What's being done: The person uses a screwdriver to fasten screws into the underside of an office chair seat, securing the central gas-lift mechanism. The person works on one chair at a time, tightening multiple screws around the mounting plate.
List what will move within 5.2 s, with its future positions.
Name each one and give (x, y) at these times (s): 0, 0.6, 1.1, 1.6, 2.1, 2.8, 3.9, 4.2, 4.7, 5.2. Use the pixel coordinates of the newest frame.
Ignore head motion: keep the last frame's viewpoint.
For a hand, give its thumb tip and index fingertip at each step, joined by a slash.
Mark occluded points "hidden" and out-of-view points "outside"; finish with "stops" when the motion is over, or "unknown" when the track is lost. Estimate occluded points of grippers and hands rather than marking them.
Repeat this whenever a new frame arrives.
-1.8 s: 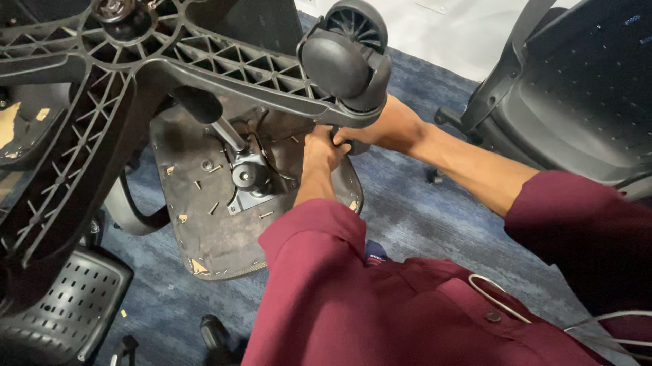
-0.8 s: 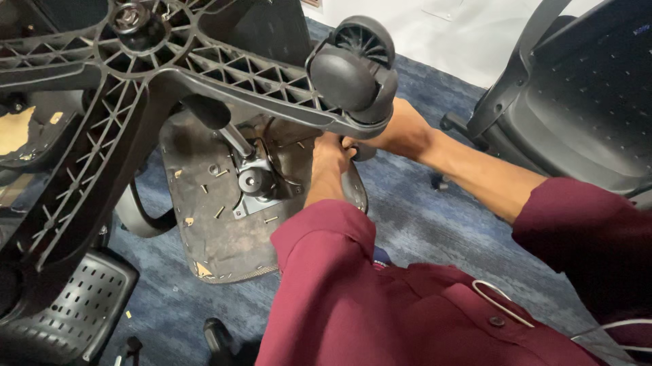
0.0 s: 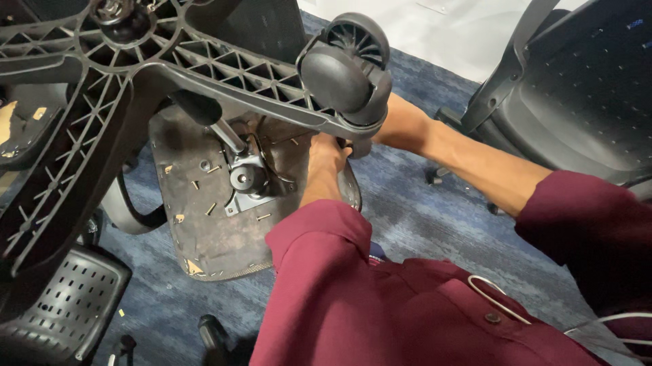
right hand: (348, 137)/(337, 116) (343, 146)/(338, 120) (344, 143)/(340, 132) (348, 144)/(338, 108) (349, 141)/(341, 103) (352, 146)/(345, 115) (350, 145)/(337, 122) (353, 144)/(347, 124) (348, 140)/(338, 111) (369, 132)/(362, 127)

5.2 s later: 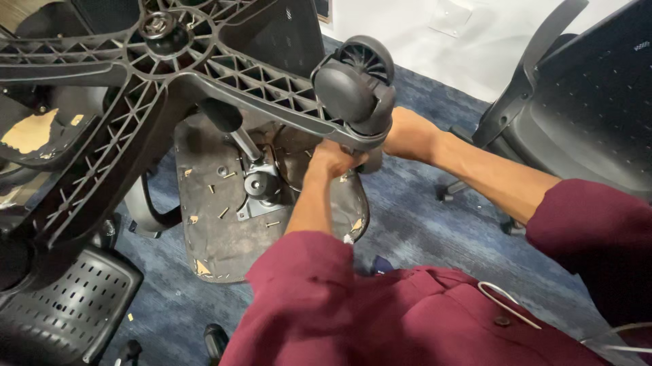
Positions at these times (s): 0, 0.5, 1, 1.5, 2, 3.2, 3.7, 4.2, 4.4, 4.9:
left hand: (366, 161)/(352, 138) (328, 144)/(355, 131) (350, 94)/(344, 126) (361, 59)/(359, 71) (349, 138)/(347, 121) (365, 153)/(360, 139) stops
right hand: (377, 142)/(371, 137) (373, 149)/(362, 142) (368, 134)/(363, 136) (371, 142)/(358, 129) (371, 138)/(352, 128) (355, 146)/(369, 127) (357, 146)/(371, 127) (352, 147)/(367, 128) (361, 145)/(353, 135) (362, 143)/(352, 134)

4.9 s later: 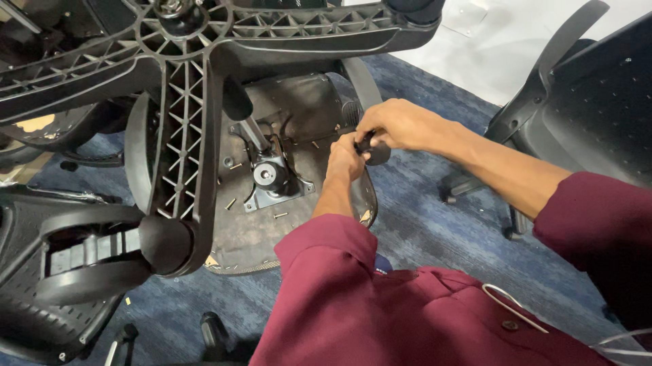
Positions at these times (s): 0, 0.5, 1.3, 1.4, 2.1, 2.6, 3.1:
left hand: (368, 156)/(364, 136) (368, 157)/(361, 136) (369, 160)/(362, 145) (367, 159)/(361, 142) (367, 159)/(356, 146) (361, 158)/(359, 146) (356, 170)/(355, 151)
right hand: (368, 146)/(358, 135) (369, 150)/(357, 140) (356, 147)/(375, 129) (358, 150)/(366, 128) (360, 151)/(358, 135) (356, 148)/(363, 136) (360, 150)/(371, 141)

